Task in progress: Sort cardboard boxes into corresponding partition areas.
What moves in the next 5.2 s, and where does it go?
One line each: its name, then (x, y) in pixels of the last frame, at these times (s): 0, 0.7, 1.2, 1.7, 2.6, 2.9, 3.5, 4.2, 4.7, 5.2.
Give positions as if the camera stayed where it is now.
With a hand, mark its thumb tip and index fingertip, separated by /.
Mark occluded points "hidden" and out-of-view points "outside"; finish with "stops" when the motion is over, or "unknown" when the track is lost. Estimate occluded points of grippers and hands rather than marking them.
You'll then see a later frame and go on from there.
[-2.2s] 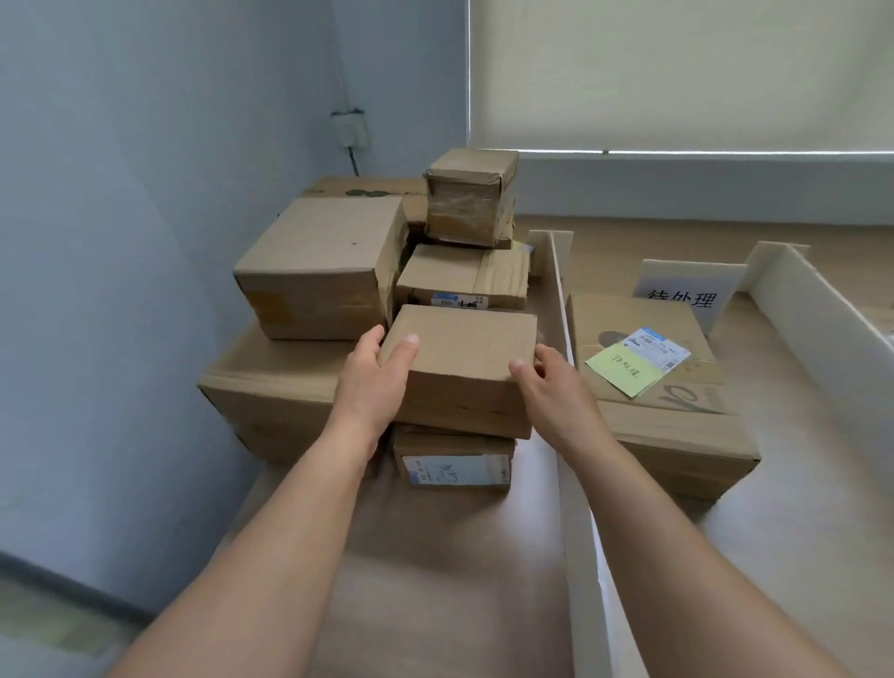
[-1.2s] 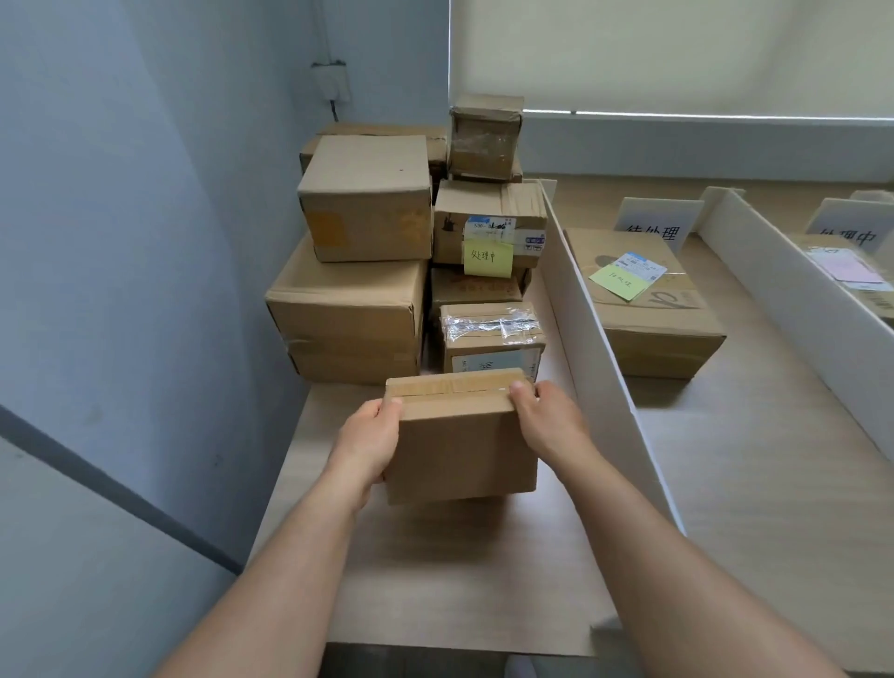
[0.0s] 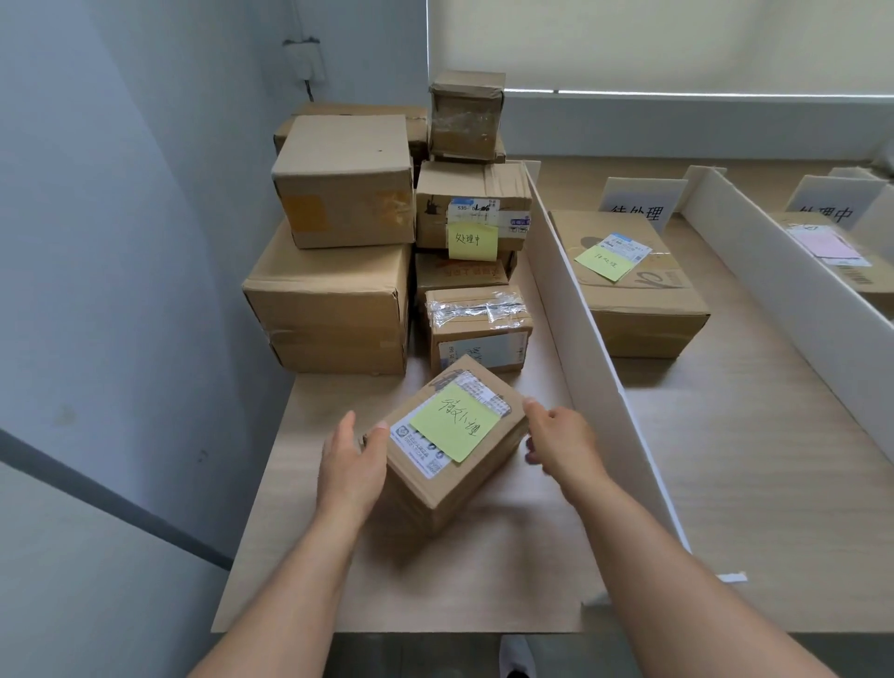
small cardboard box with green note and scribbled label: (450, 439) (455, 463) (447, 398) (550, 333) (825, 333) (783, 343) (721, 283) (709, 256) (712, 262) (712, 262)
left hand: (382, 419)/(353, 411) (430, 456)/(419, 452) (416, 440)/(389, 388) (513, 387)/(468, 312) (844, 351)/(793, 311) (796, 351)/(752, 326) (721, 287)/(694, 277) (712, 255)/(673, 250) (808, 269)/(766, 247) (771, 311)/(740, 278)
right hand: (530, 398)/(527, 432) (485, 452)/(488, 425) (485, 429)/(502, 379) (611, 381)/(642, 322) outside (852, 354)/(839, 332) (773, 281)/(769, 268) (751, 251)/(759, 238) (825, 266)/(817, 249) (794, 312)/(783, 283)

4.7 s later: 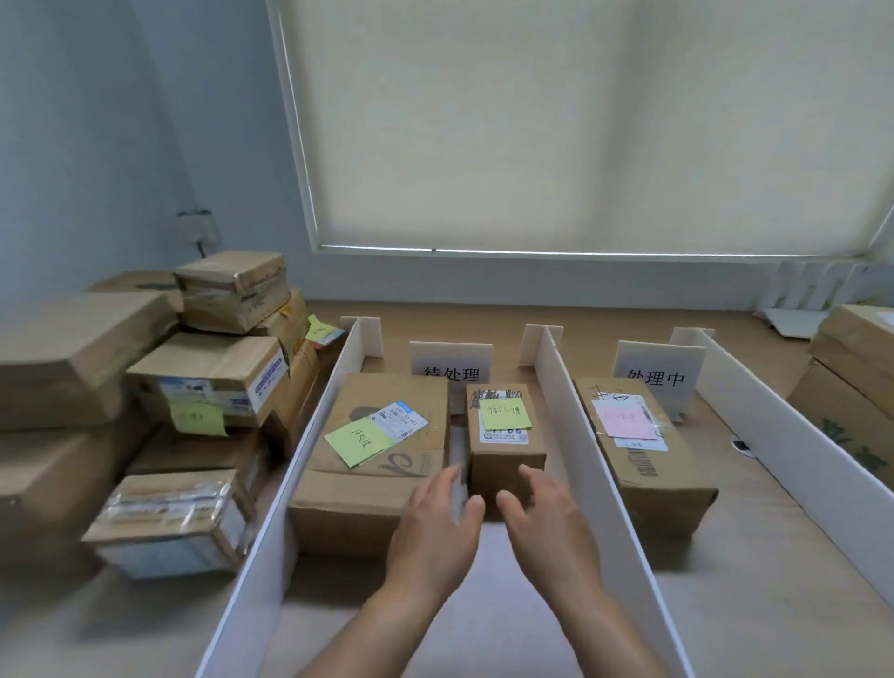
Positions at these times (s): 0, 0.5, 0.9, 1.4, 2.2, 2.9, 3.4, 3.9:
small taped cardboard box with blue note: (173, 523) (173, 523) (173, 523) (173, 523) (148, 591) (118, 672) outside outside
left hand: (474, 486)/(452, 450) (260, 592)/(257, 534) (62, 567)/(62, 506) (62, 571)/(54, 519) (28, 608)/(26, 598) outside/(7, 579) outside outside
right hand: (503, 481)/(519, 452) (363, 573)/(396, 517) (159, 558)/(220, 503) (126, 567)/(197, 524) (117, 614)/(157, 592) (136, 619)/(172, 641) (80, 651)/outside outside/(61, 675)

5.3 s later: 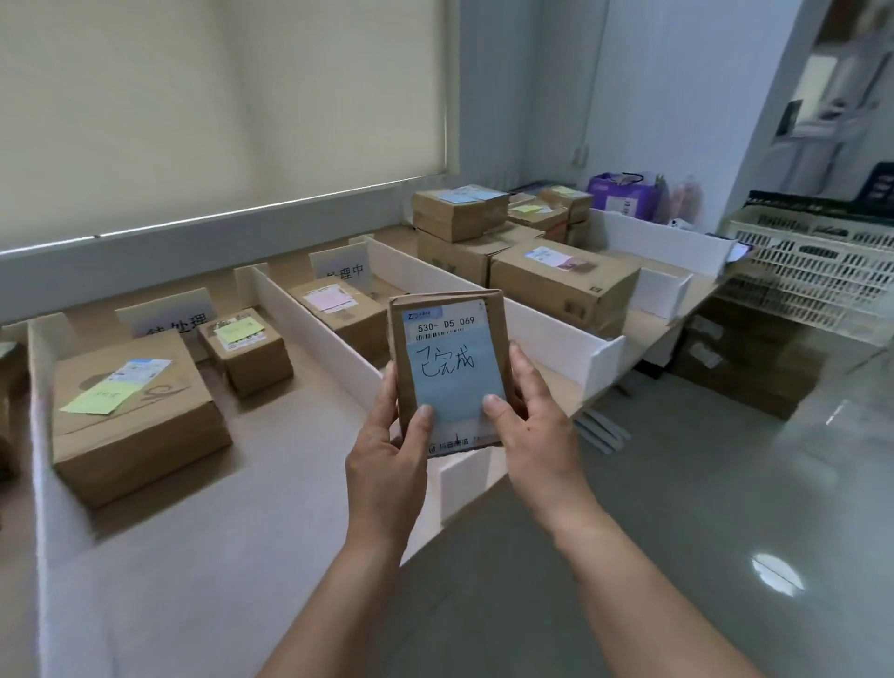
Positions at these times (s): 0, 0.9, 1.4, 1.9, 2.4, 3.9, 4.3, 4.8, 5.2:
small taped cardboard box with blue note: (451, 372) (760, 256) (775, 226) (701, 196) (584, 184) (493, 222) stops
left hand: (424, 407)/(396, 353) (735, 273)/(719, 238) (757, 242)/(742, 213) (699, 209)/(689, 183) (587, 195)/(578, 172) (500, 248)/(481, 224) (494, 250)/(474, 228) (512, 235)/(483, 220) (575, 231)/(552, 224)
right hand: (486, 393)/(508, 333) (782, 280)/(813, 248) (793, 243)/(813, 216) (716, 205)/(716, 188) (599, 191)/(593, 177) (517, 232)/(505, 214) (519, 232)/(504, 214) (529, 223)/(518, 204) (581, 221)/(566, 207)

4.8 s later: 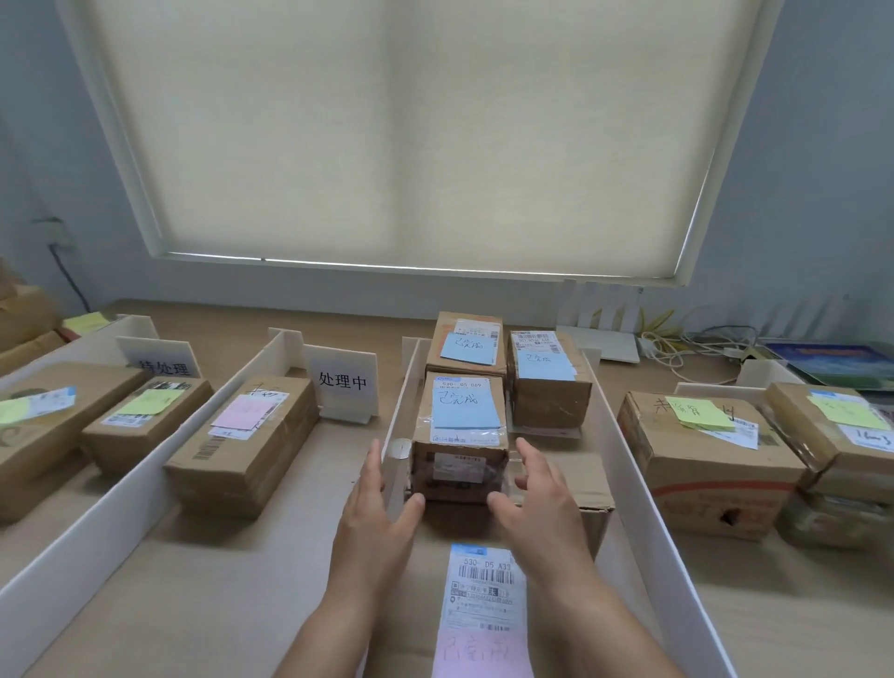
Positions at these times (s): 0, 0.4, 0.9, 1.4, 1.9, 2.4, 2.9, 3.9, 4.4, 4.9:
left hand: (422, 495)/(375, 433) (391, 661)/(327, 588) outside unknown
right hand: (492, 487)/(515, 429) (486, 628)/(500, 540) outside unknown

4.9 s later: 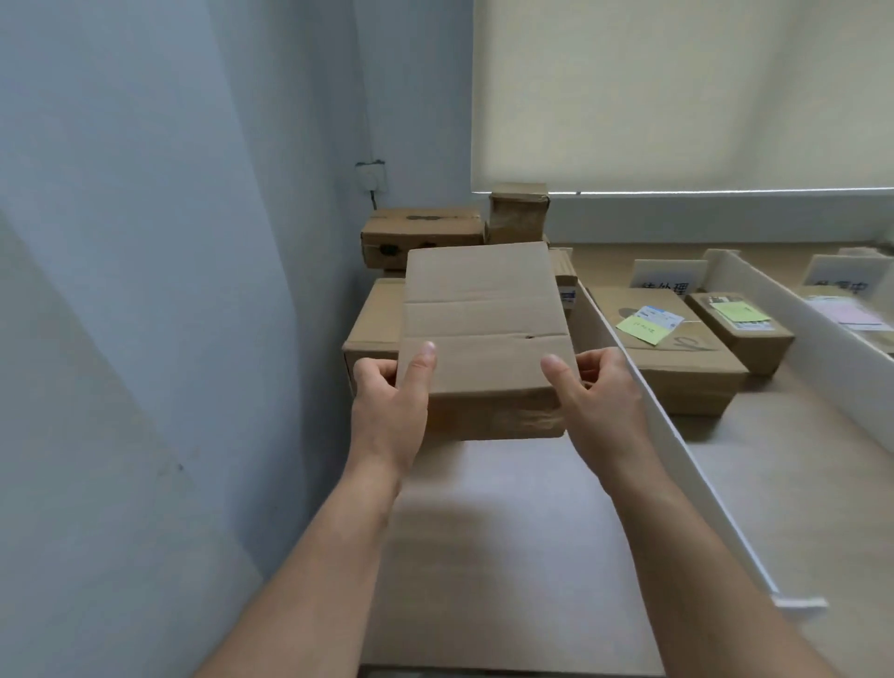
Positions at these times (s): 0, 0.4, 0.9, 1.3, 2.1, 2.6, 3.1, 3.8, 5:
medium cardboard box with orange tape and yellow-green note: (485, 337) (512, 468) (504, 501) (508, 468) (518, 482) (515, 511) (513, 509) (529, 465) outside
left hand: (421, 339)/(401, 363) (448, 476)/(436, 499) (442, 455)/(426, 473) (456, 383)/(459, 413) (465, 443)/(455, 477) (474, 519)/(454, 512) (469, 516)/(465, 483) (480, 517)/(439, 423) unknown
right hand: (548, 350)/(567, 358) (583, 491)/(603, 510) (557, 468)/(573, 478) (560, 398)/(565, 404) (594, 456)/(585, 476) (581, 523)/(587, 533) (565, 512)/(568, 476) (597, 525)/(632, 440) unknown

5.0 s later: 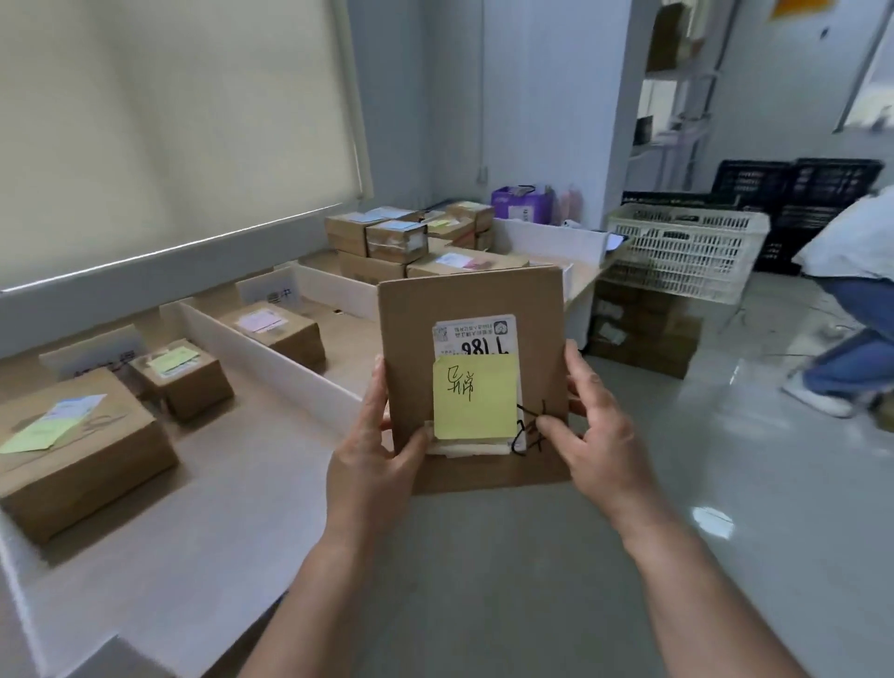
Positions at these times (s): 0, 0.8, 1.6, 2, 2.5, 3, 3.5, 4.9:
medium cardboard box with orange tape and yellow-green note: (475, 379) (649, 254) (636, 194) (597, 192) (550, 201) (528, 234) (508, 232) (555, 200)
left hand: (427, 429)/(379, 352) (614, 276)/(594, 225) (617, 210)/(603, 180) (583, 209)/(568, 182) (542, 217)/(521, 199) (515, 249)/(498, 247) (494, 248)/(480, 247) (555, 238)/(542, 253)
right hand: (534, 420)/(567, 341) (685, 280)/(723, 231) (659, 208)/(677, 174) (613, 204)/(621, 176) (560, 214)/(557, 190) (532, 243)/(517, 236) (508, 241)/(496, 236) (550, 229)/(531, 234)

